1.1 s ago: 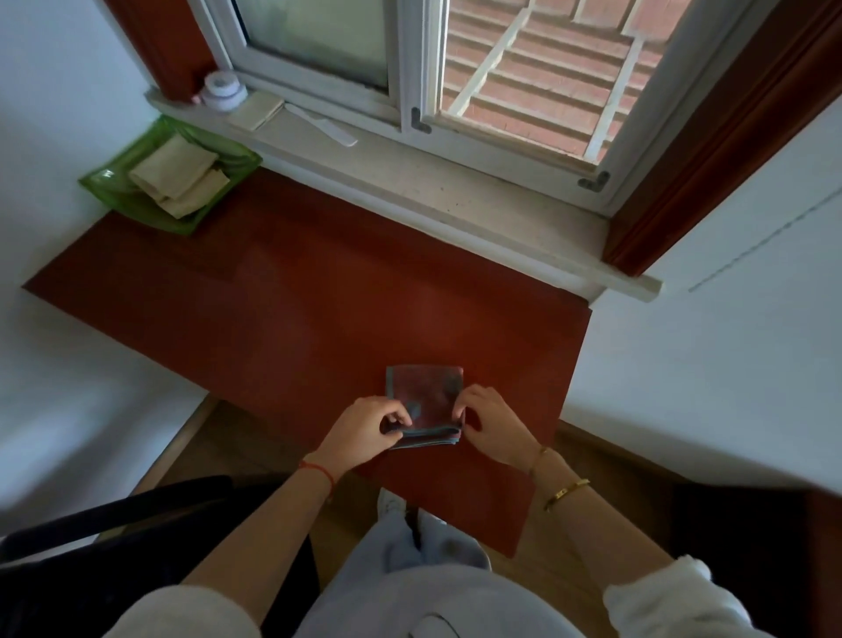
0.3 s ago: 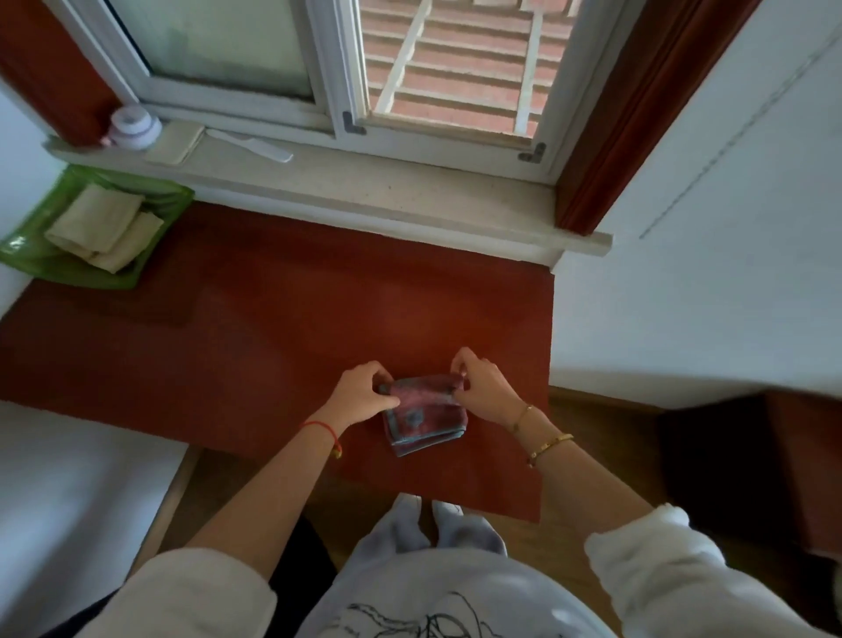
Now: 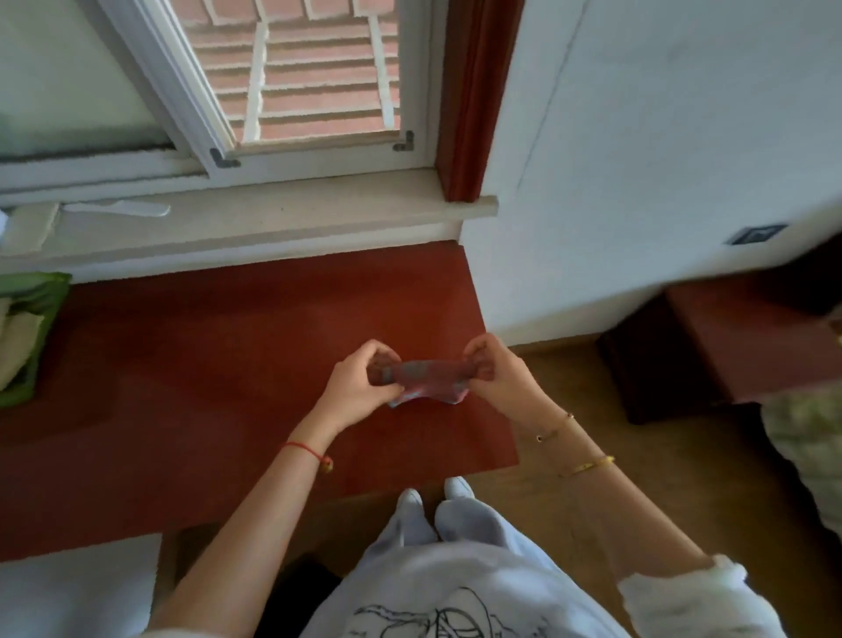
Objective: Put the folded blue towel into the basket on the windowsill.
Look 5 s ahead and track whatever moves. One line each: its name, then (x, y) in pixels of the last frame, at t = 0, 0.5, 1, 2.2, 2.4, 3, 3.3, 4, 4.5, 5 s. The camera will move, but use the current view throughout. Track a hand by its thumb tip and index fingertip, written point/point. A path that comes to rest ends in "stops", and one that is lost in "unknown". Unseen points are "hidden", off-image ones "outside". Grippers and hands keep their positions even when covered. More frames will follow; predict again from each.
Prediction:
folded dark red towel with blue trim and dots: (429, 380) (732, 505) outside hidden hidden hidden hidden hidden hidden hidden
left hand: (401, 391)/(397, 366) (695, 481)/(717, 457) outside unknown
right hand: (470, 384)/(467, 356) (771, 551)/(811, 524) outside unknown

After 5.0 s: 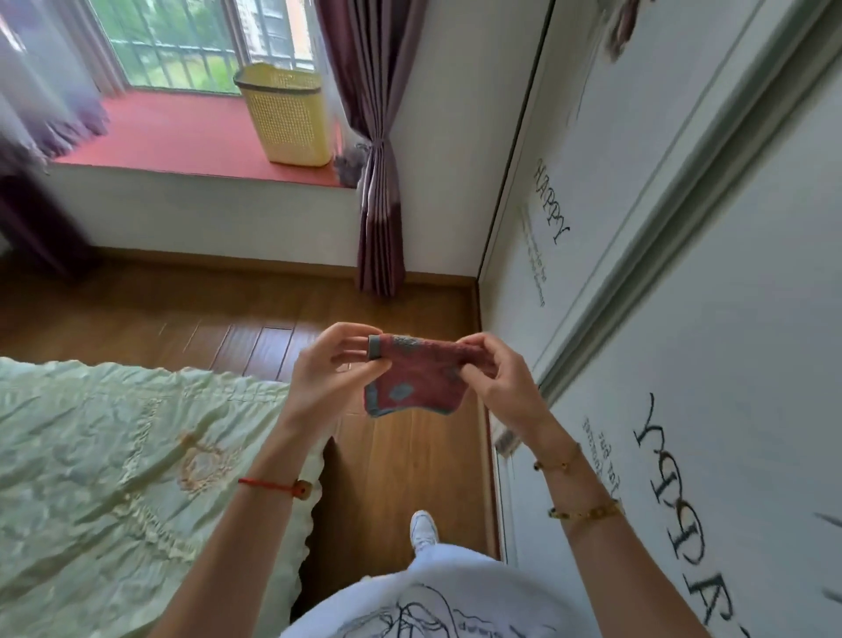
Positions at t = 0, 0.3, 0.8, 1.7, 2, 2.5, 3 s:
folded dark red towel with blue trim and dots: (417, 375) (388, 263) (313, 145) (253, 38) (264, 37) (291, 105) (298, 141)
left hand: (386, 364)/(378, 338) (360, 250)/(347, 234) (290, 133)/(280, 123) (236, 27)/(229, 19) (252, 23)/(247, 16) (284, 96)/(281, 99) (289, 135)/(291, 140)
right hand: (457, 367)/(452, 353) (416, 246)/(412, 238) (334, 137)/(336, 131) (268, 32)/(272, 31) (281, 31)/(287, 30) (304, 99)/(310, 102) (310, 138)/(314, 139)

